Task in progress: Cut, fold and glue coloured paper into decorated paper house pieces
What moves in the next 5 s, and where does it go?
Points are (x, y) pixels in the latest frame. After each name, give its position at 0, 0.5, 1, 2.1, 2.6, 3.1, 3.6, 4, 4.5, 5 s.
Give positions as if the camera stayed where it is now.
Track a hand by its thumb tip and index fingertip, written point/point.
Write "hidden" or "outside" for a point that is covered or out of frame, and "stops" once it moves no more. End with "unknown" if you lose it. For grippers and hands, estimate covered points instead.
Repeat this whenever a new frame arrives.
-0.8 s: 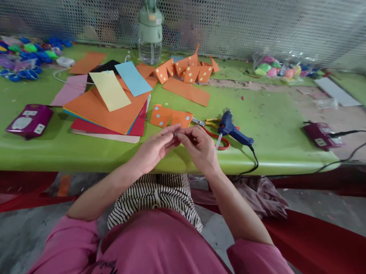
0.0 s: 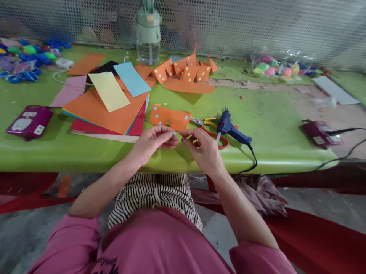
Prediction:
small light-blue paper scrap: (174, 133) (174, 136) (174, 137) (176, 139) (175, 139) (175, 139) (175, 140) (177, 141) (175, 139) (176, 143)
left hand: (177, 132)/(172, 134) (176, 133)/(173, 135) (175, 135)/(174, 134) (177, 138)/(175, 136) (176, 138)/(175, 136) (177, 136)/(175, 136) (177, 137)/(177, 136) (179, 139)/(175, 136) (178, 136)/(173, 138) (178, 139)/(173, 142)
right hand: (183, 137)/(180, 138) (178, 136)/(176, 135) (177, 138)/(176, 140) stops

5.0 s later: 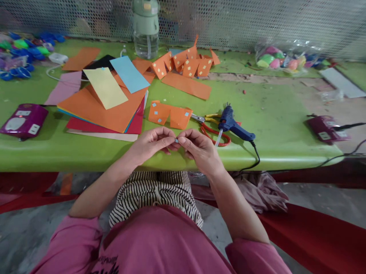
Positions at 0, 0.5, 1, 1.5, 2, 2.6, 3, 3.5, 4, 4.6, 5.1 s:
small light-blue paper scrap: (176, 141) (176, 142) (174, 138) (172, 136) (174, 138) (173, 137) (172, 140) (173, 139) (171, 138) (172, 138) (172, 159)
left hand: (179, 137)/(174, 139) (178, 138)/(174, 140) (176, 137)/(173, 135) (173, 137)/(168, 124) (173, 136)/(168, 122) (173, 137)/(171, 126) (173, 139)/(172, 127) stops

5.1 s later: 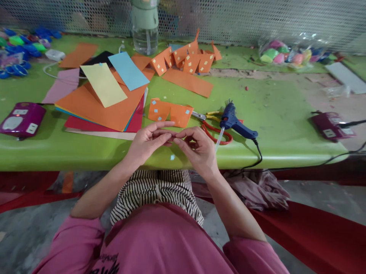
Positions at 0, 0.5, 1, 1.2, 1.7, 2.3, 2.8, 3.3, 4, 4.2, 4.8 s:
small light-blue paper scrap: (172, 158) hidden hidden hidden hidden (174, 132) (179, 128) (179, 130) (178, 134) (180, 136) (183, 138)
left hand: (173, 134)/(174, 124) (164, 146)/(170, 141) (134, 179)/(137, 177) (136, 180)/(138, 179) (147, 185)/(150, 184) (175, 130)/(173, 134) (178, 128)/(177, 129) (179, 129)/(179, 129) (179, 134)/(177, 133) (181, 134)/(177, 134) (183, 135)/(181, 138)
right hand: (175, 139)/(176, 139) (171, 193)/(170, 191) (144, 172)/(146, 167) (142, 169)/(145, 164) (146, 188)/(148, 186) (171, 131)/(178, 132) (176, 129)/(172, 126) (179, 129)/(182, 131) (182, 134)/(176, 135) (184, 135)/(179, 137) (187, 139)/(183, 142)

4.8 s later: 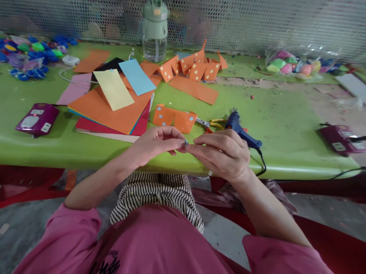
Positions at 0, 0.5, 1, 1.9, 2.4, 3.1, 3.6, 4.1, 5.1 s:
small light-blue paper scrap: (186, 145) (183, 130) (180, 131) (183, 130) (176, 111) (173, 92) (181, 99) (180, 105) (175, 106)
red and yellow scissors: (210, 125) (210, 125) (210, 125) (213, 130) (208, 131) (196, 133) (190, 133) (189, 135) (184, 133)
blue hot glue gun: (239, 128) (239, 128) (239, 131) (261, 117) stops
left hand: (186, 142)/(184, 144) (181, 130)/(176, 131) (179, 131)/(174, 133) (182, 130)/(176, 131) (174, 110)/(169, 114) (172, 92)/(167, 99) (179, 100)/(174, 104) (182, 107)/(174, 113) (176, 108)/(168, 112)
right hand: (190, 146)/(186, 148) (223, 136)/(222, 134) (214, 148)/(223, 142) (221, 141)/(220, 129) unknown

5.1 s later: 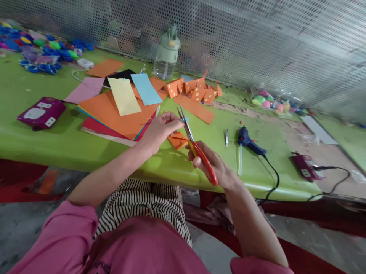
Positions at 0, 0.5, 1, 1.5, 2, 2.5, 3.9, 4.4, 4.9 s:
small light-blue paper scrap: (183, 121) (176, 117) (166, 111) (155, 110) (160, 114) (164, 115) hidden (181, 123) (181, 124)
folded orange paper with blue squares: (177, 139) (177, 139) (177, 139) (177, 139) (177, 139) (184, 127) (179, 130) stops
red and yellow scissors: (194, 146) (183, 138) (176, 132) (204, 130) (210, 136) stops
blue hot glue gun: (248, 141) (248, 141) (248, 141) (248, 141) (248, 141) (248, 141) (252, 143) (217, 149) (199, 148)
left hand: (184, 123)/(177, 125) (175, 120)/(168, 123) (167, 115)/(161, 116) (156, 111)/(151, 112) (163, 116)/(157, 116) (165, 119)/(160, 117) (181, 126)/(178, 127) (179, 124)/(178, 124) (179, 124)/(178, 124)
right hand: (192, 157)/(190, 155) (181, 150)/(187, 150) (173, 143)/(183, 144) (197, 138)/(207, 135) (199, 140)/(193, 131) (201, 126)/(201, 125) (246, 148)/(248, 145) (207, 155)/(210, 160) (194, 152)/(201, 157)

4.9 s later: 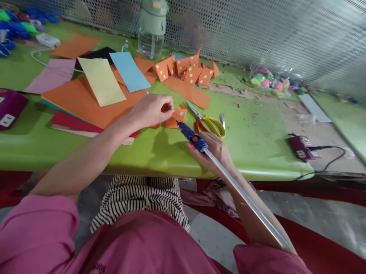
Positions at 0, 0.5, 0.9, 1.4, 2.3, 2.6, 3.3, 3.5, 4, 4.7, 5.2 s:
blue hot glue gun: (194, 138) (192, 137) (192, 137) (192, 136) (191, 136) (191, 137) (215, 130) (230, 128) (231, 134) stops
left hand: (170, 111)/(169, 112) (170, 111)/(170, 112) (170, 112)/(170, 112) (170, 111)/(170, 112) (171, 111)/(170, 112) (171, 111)/(170, 112) (170, 112)/(170, 113) (170, 112)/(170, 113) (171, 114)/(171, 114) (169, 113)/(174, 108) (169, 114)/(175, 106)
right hand: (188, 143)/(197, 147) (187, 142)/(194, 146) (186, 142)/(195, 147) (187, 141)/(196, 146) (185, 141)/(195, 147) (185, 141)/(194, 147) (205, 137)/(214, 138) (221, 137)/(231, 134) (178, 115)/(176, 114) (179, 121)/(179, 124) (180, 120)/(180, 123)

